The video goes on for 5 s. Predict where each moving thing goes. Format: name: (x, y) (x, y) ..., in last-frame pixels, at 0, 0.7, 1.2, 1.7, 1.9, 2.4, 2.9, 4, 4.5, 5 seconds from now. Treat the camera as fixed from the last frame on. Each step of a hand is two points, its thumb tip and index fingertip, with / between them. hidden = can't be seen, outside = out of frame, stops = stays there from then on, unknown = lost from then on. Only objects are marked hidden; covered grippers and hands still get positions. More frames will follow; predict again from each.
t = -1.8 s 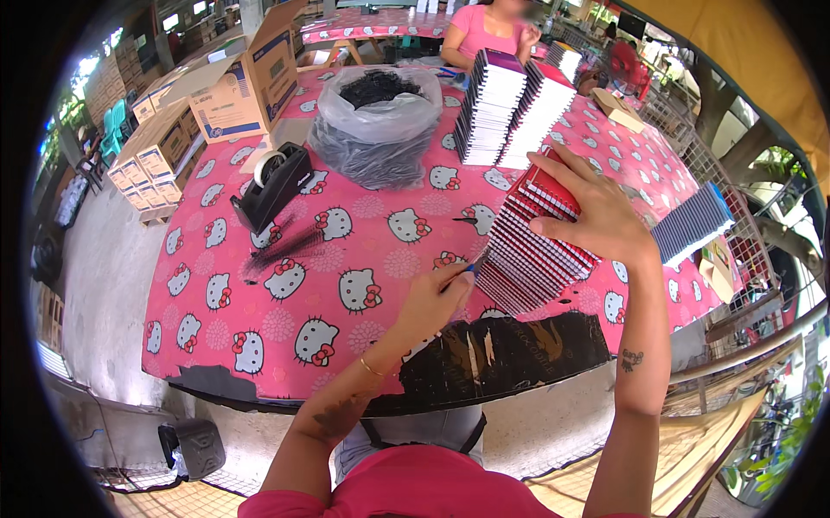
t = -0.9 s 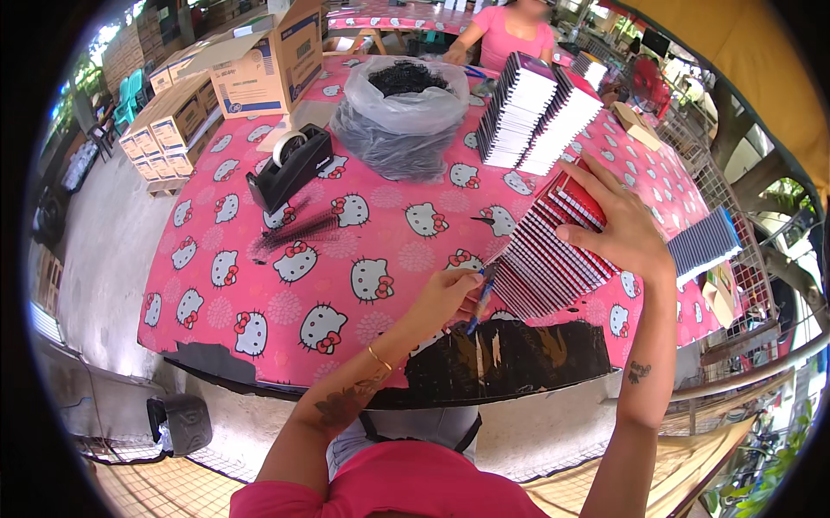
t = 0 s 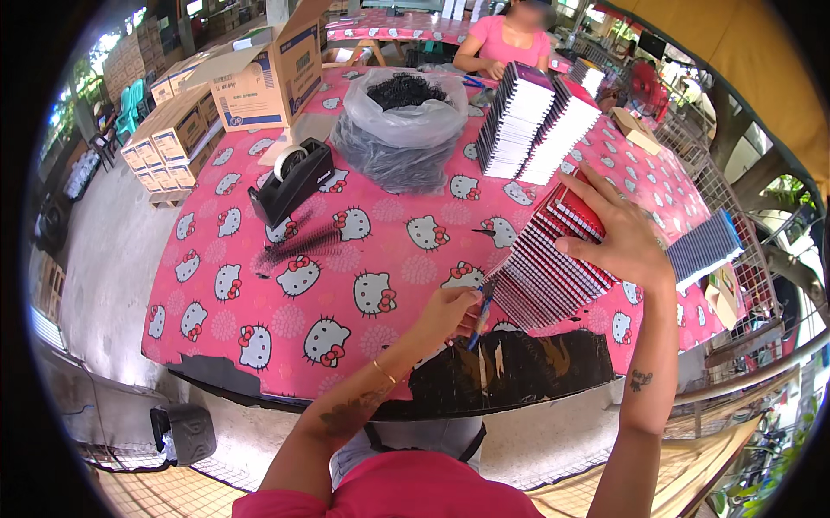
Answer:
left hand: (477, 291)/(484, 303) (474, 295)/(476, 299) (471, 297)/(473, 302) (469, 297)/(473, 304) (468, 294)/(476, 304) (471, 299)/(468, 284) (468, 296)/(470, 301) stops

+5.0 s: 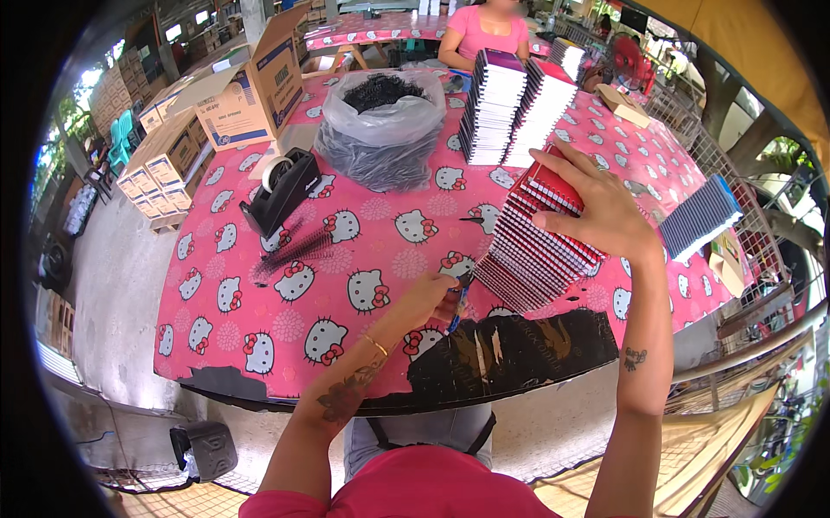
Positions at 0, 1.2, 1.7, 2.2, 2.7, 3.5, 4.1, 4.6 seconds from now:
blue-handled pliers: (462, 290) (465, 289) (377, 279) (377, 279) (377, 279) (377, 279) (377, 279) (405, 260)
stack of red spiral notebooks: (538, 240) (538, 240) (551, 232) (552, 243) (545, 236) (563, 255) stops
left hand: (454, 279)/(460, 290) (467, 295)/(460, 289) (502, 305)/(495, 293) (497, 240)/(515, 257) (487, 287)/(491, 289) (472, 170)/(474, 156) (424, 235)/(419, 204) (404, 257)/(413, 247)

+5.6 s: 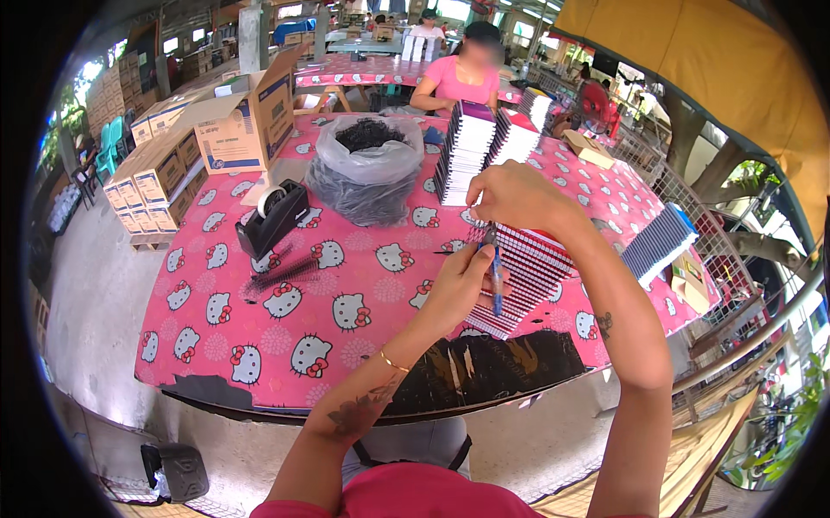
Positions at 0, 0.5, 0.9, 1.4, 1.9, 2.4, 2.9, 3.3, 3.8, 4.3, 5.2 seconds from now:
blue-handled pliers: (493, 259) (489, 265) (489, 262) (488, 267) (487, 267) (484, 272) (481, 279) (481, 282) (479, 283) (476, 284) (474, 290)
left hand: (489, 247)/(498, 256) (490, 265)/(498, 269) (496, 261)/(499, 271) (494, 261)/(496, 270) (492, 266)/(496, 273) (485, 267)/(489, 279) (482, 275)/(487, 282) (483, 281)/(487, 289) (487, 283)/(488, 292) (483, 282)/(486, 291) (477, 284)/(484, 291)
right hand: (479, 212)/(477, 201) (474, 215)/(467, 206) (477, 211)/(471, 206) (479, 231)/(489, 220) (479, 238)/(486, 222) (479, 234)/(479, 224) (473, 235)/(478, 231) (468, 237)/(481, 232) (472, 240)/(478, 232) (473, 245)/(474, 242) (470, 255)/(472, 256)

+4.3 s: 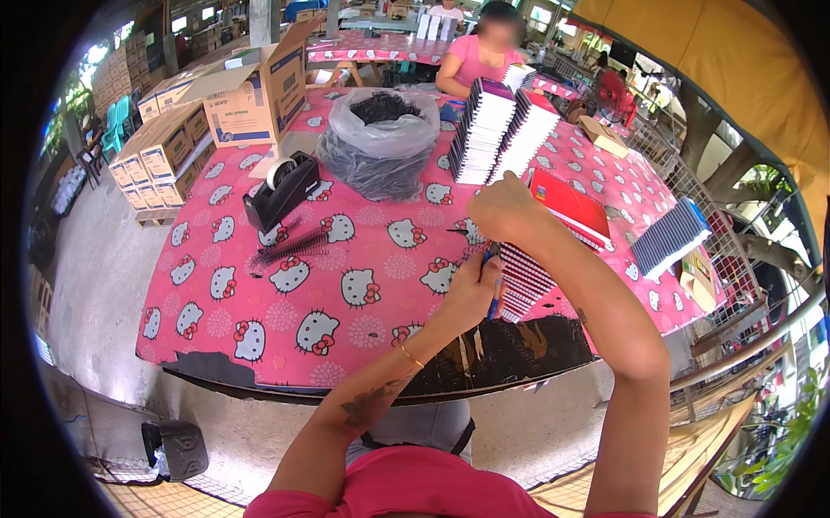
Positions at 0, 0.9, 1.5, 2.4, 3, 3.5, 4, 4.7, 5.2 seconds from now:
blue-handled pliers: (493, 264) (490, 270) (492, 275) (485, 280) (481, 281) (481, 287) (480, 286) (476, 287) (472, 288)
left hand: (497, 262)/(500, 272) (491, 264)/(497, 272) (493, 272)/(498, 279) (486, 277)/(489, 285) (483, 279)/(486, 289) (484, 288)/(487, 294) (483, 282)/(486, 288) (481, 287)/(484, 289) (479, 285)/(480, 290)
right hand: (489, 224)/(490, 221) (484, 234)/(487, 235) (481, 233)/(482, 235) (470, 236)/(473, 237) (472, 243)/(473, 243) (470, 243)/(468, 245) (475, 252)/(473, 251) (467, 252)/(468, 252) (467, 254)/(467, 250)

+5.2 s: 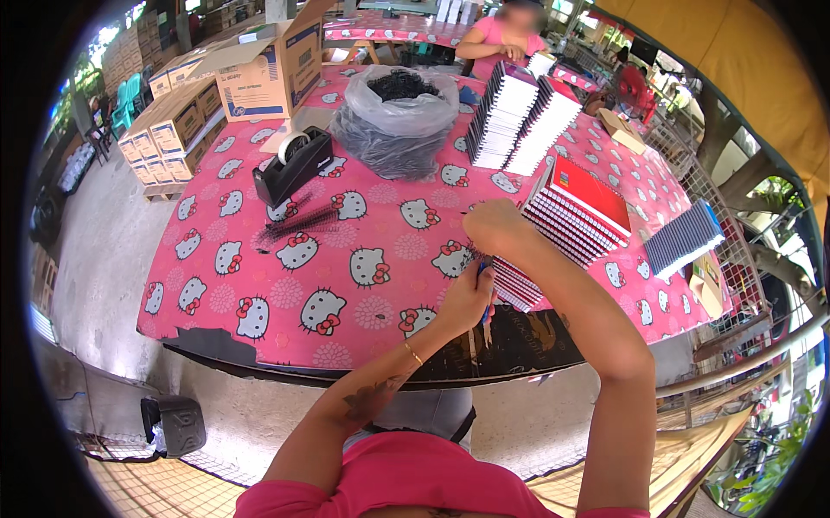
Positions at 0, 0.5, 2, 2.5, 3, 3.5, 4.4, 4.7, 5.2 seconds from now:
blue-handled pliers: (485, 273) (483, 276) (484, 292) (481, 287) (480, 290) (481, 295) (478, 298) (476, 293) (480, 300)
left hand: (492, 271)/(492, 276) (490, 277)/(490, 282) (487, 291)/(488, 296) (483, 282)/(485, 288) (484, 282)/(486, 287) (481, 291)/(484, 299) stops
right hand: (482, 238)/(481, 235) (479, 241)/(479, 239) (471, 243)/(465, 236) (476, 252)/(475, 250) (474, 256)/(475, 254) (470, 255)/(469, 253) (467, 258)/(466, 256) stops

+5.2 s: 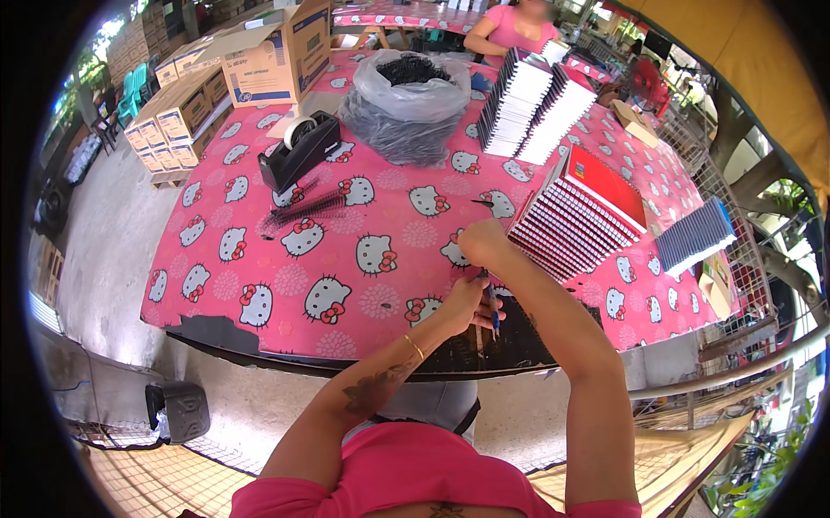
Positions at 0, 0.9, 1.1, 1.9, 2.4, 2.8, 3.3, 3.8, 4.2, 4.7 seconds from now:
blue-handled pliers: (489, 290) (486, 289) (481, 296) (349, 236) (363, 234) (543, 223) (531, 220) stops
left hand: (487, 277)/(494, 288) (484, 277)/(492, 288) (481, 287)/(487, 296) (355, 241)/(355, 247) (365, 236)/(365, 226) (524, 214)/(540, 215) (525, 224)/(529, 219) (526, 233)/(520, 205) (509, 225)/(522, 226) (526, 239)/(521, 208)
right hand: (476, 254)/(476, 250) (473, 254)/(474, 251) (467, 254)/(466, 246) (450, 77)/(435, 92) (519, 244)/(523, 162) (567, 222)/(566, 155) stops

